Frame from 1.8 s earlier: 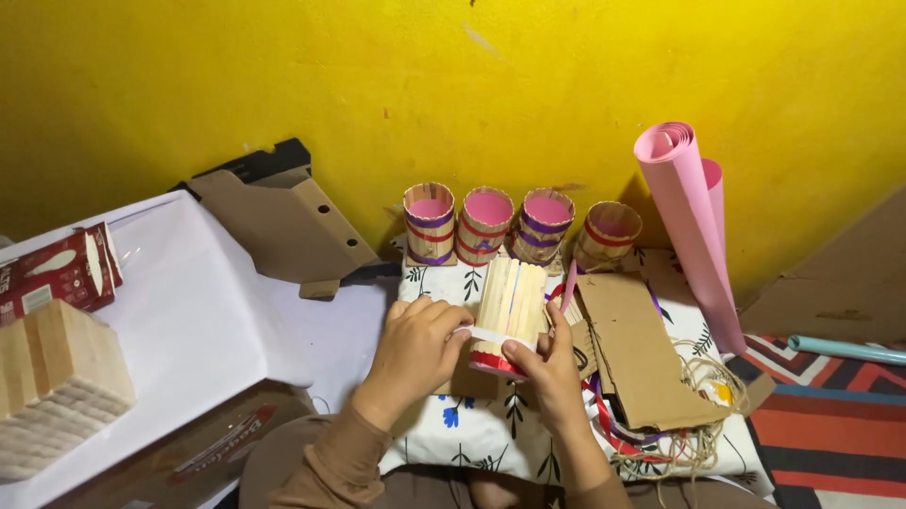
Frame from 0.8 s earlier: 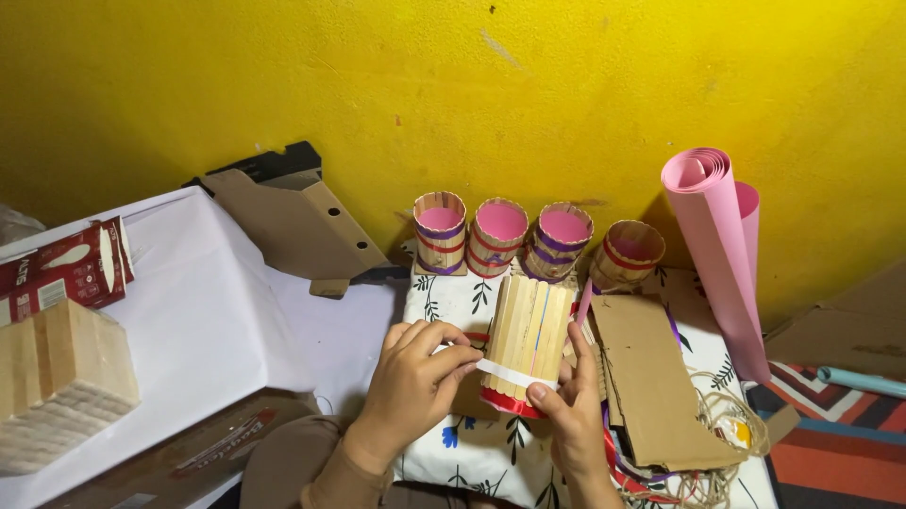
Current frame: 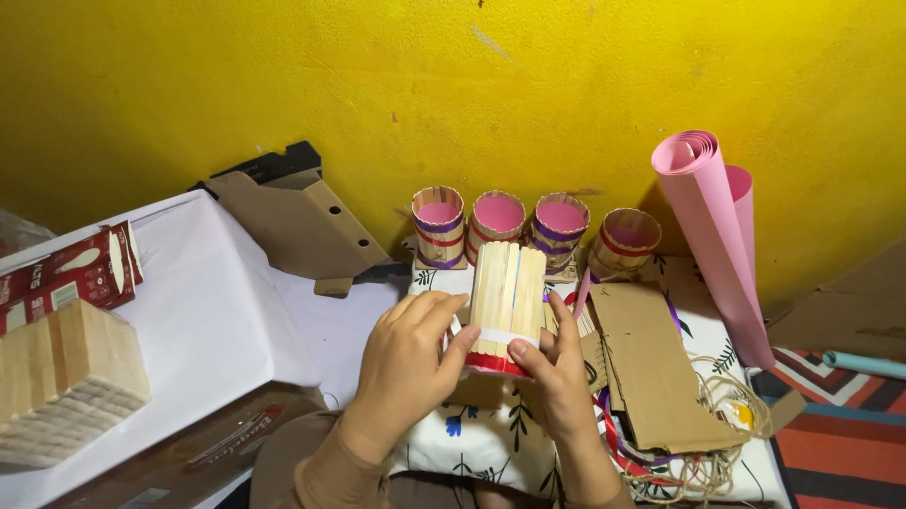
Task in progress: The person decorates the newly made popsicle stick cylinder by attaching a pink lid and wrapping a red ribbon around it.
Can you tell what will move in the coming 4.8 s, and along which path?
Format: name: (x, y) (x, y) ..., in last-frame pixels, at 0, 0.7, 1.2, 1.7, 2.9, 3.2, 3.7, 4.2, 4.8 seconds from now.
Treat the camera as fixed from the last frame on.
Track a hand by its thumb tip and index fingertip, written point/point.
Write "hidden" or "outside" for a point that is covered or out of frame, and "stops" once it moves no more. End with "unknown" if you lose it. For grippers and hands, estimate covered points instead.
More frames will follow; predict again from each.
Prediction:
popsicle stick cylinder with pink end and red ribbon: (505, 308) (512, 339) (504, 337) (483, 292) (454, 293) (455, 302) (457, 316) (456, 329) (454, 334)
roll of white tape: (468, 364) (503, 409) (497, 399) (508, 342) (535, 337) (535, 340) (528, 339) (521, 340) (518, 354)
left hand: (473, 329)/(465, 299) (512, 388)/(529, 263) (499, 390)/(531, 254) (496, 331)/(481, 250) (479, 315)/(460, 244) (482, 320)/(458, 254) (499, 329)/(476, 271) (483, 322)/(481, 293) (477, 322)/(480, 297)
right hand: (517, 342)/(549, 292) (531, 324)/(492, 280) (518, 304)/(496, 275) (487, 357)/(496, 326) (520, 339)/(520, 343) (520, 334)/(516, 337) (513, 316)/(508, 329) (509, 317)/(504, 332) (510, 324)/(507, 345)

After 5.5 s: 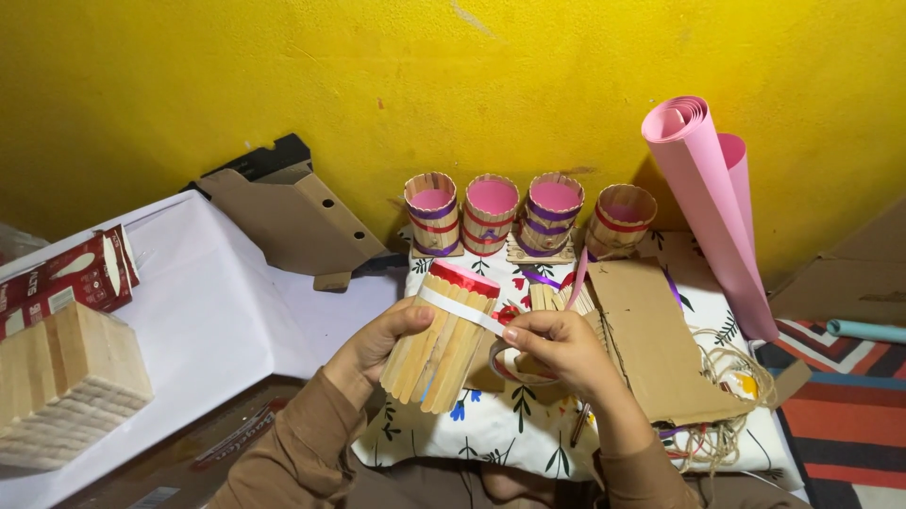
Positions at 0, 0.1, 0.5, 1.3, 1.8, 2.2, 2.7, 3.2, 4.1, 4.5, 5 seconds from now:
popsicle stick cylinder with pink end and red ribbon: (440, 336) (442, 337) (449, 347) (477, 347) (471, 348) (466, 345) (471, 346) (470, 344) (471, 344) (472, 345) (467, 351)
roll of white tape: (522, 361) (525, 359) (520, 353) hidden hidden hidden hidden (524, 341) (520, 341) (519, 343) (521, 353)
left hand: (450, 312)/(472, 300) (448, 313)/(470, 302) (450, 321)/(477, 311) (457, 304)/(472, 293) (497, 353)/(480, 316) (488, 347)/(469, 313) (500, 342)/(483, 314) (503, 340)/(476, 310) (505, 337)/(478, 309) (509, 349)/(478, 312) (501, 365)/(471, 317)
right hand: (505, 334)/(501, 338) (503, 339)/(499, 339) (499, 334)/(494, 332) (521, 334)/(518, 335) (514, 340)/(512, 337) (512, 336)/(517, 341) (507, 340)/(515, 331) (501, 349)/(513, 316) (503, 368)/(509, 330) (498, 370)/(510, 337) (502, 357)/(505, 348)

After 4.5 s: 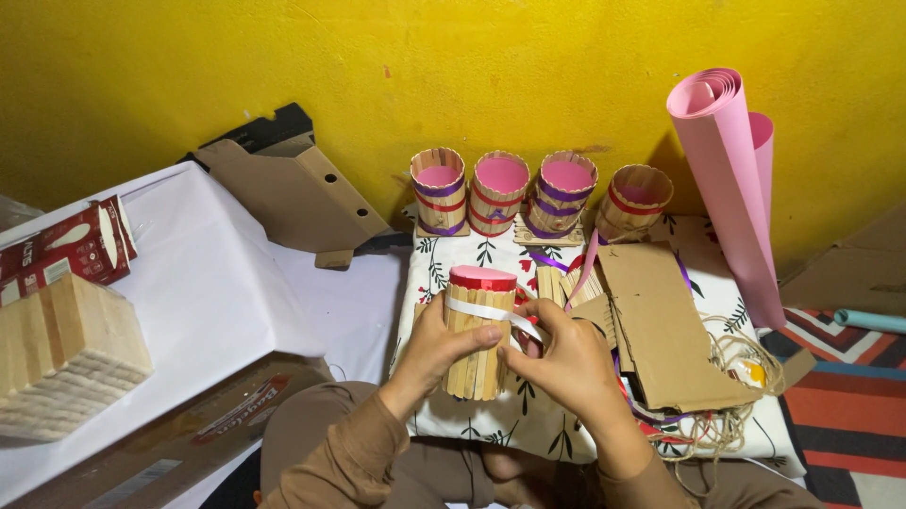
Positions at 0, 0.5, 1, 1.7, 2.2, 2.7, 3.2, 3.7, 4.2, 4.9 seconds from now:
popsicle stick cylinder with pink end and red ribbon: (478, 332) (473, 338) (463, 341) (464, 354) (439, 367) (439, 377) (443, 381) (444, 387) (447, 386) (480, 345)
left hand: (519, 338)/(485, 299) (508, 353)/(477, 303) (485, 346)/(461, 308) (485, 354)/(468, 309) (448, 369)/(452, 318) (430, 386)/(461, 331) (430, 389)/(462, 332) (431, 404)/(459, 325) (433, 400)/(467, 331) (490, 350)/(473, 290)
right hand: (504, 358)/(517, 324) (508, 345)/(512, 336) (517, 342)/(522, 350) (511, 343)/(512, 337) (531, 350)/(527, 348) (517, 358)/(517, 356) (512, 352)/(510, 352) (505, 354)/(506, 358) (497, 348)/(496, 355) (514, 312)/(518, 302)

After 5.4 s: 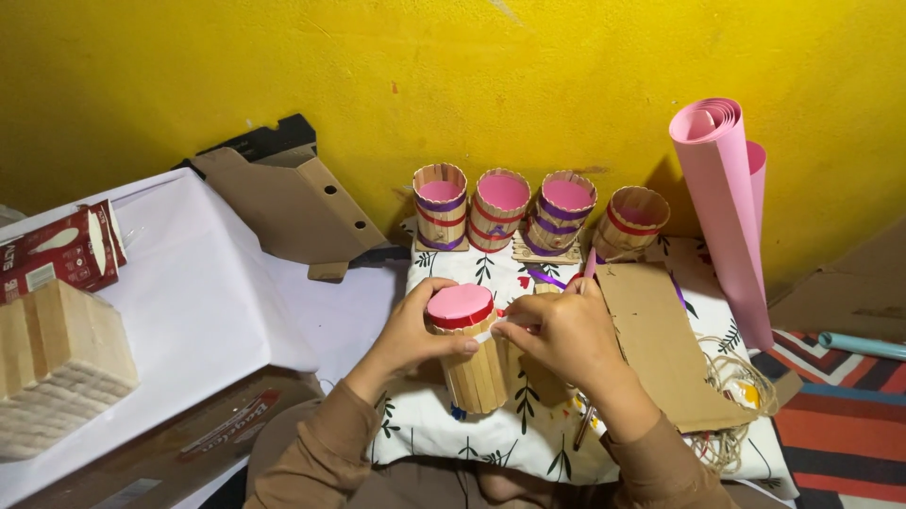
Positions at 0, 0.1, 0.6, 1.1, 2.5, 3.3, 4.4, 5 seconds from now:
popsicle stick cylinder with pink end and red ribbon: (470, 351) (469, 350) (465, 346) (472, 345) (473, 286) (493, 287) (472, 260) (462, 349)
roll of white tape: hidden hidden hidden (535, 325) (519, 363) stops
black-handled scissors: hidden hidden hidden hidden (577, 311) (547, 314) stops
left hand: (477, 351)/(455, 286) (475, 358)/(452, 269) (470, 342)/(469, 284) (491, 335)/(480, 280) (475, 322)/(486, 251) (480, 317)/(506, 255) (460, 290)/(482, 221) (441, 362)/(426, 263)
right hand: (504, 327)/(510, 318) (501, 327)/(507, 319) (506, 328)/(504, 321) (524, 333)/(524, 293) (597, 336)/(593, 289) (568, 342)/(571, 306) (575, 356)/(570, 315) (564, 359)/(565, 332)

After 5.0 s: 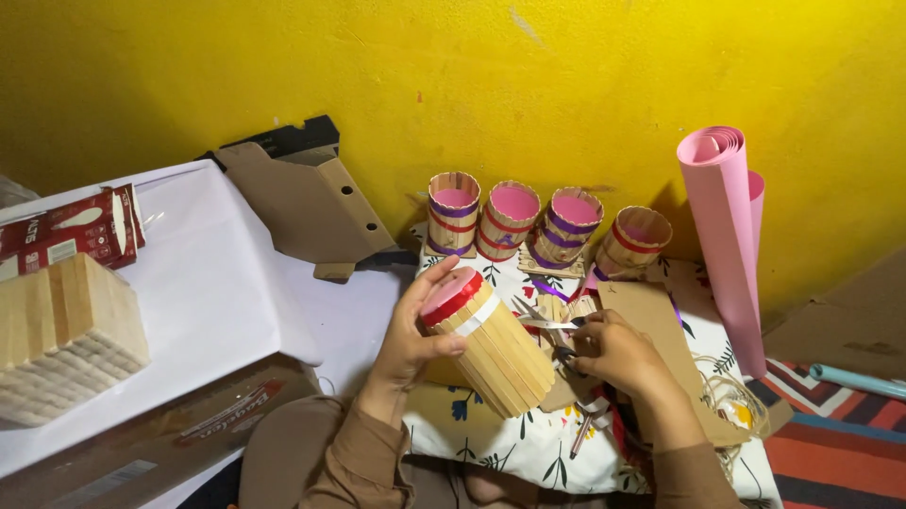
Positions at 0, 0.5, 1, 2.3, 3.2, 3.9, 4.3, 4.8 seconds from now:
popsicle stick cylinder with pink end and red ribbon: (487, 341) (496, 309) (502, 289) stops
left hand: (470, 350)/(455, 260) (506, 318)/(460, 226) (526, 309)/(477, 233) (519, 321)/(479, 249) (521, 316)/(479, 247) (523, 320)/(486, 246) (525, 318)/(486, 247) (521, 315)/(478, 247)
right hand: (573, 367)/(575, 342) (505, 310)/(518, 254) (518, 282)/(538, 246) (528, 300)/(536, 298) (534, 296)/(543, 296) (541, 297)/(543, 303) (537, 298)/(540, 303) (535, 294)/(534, 294)

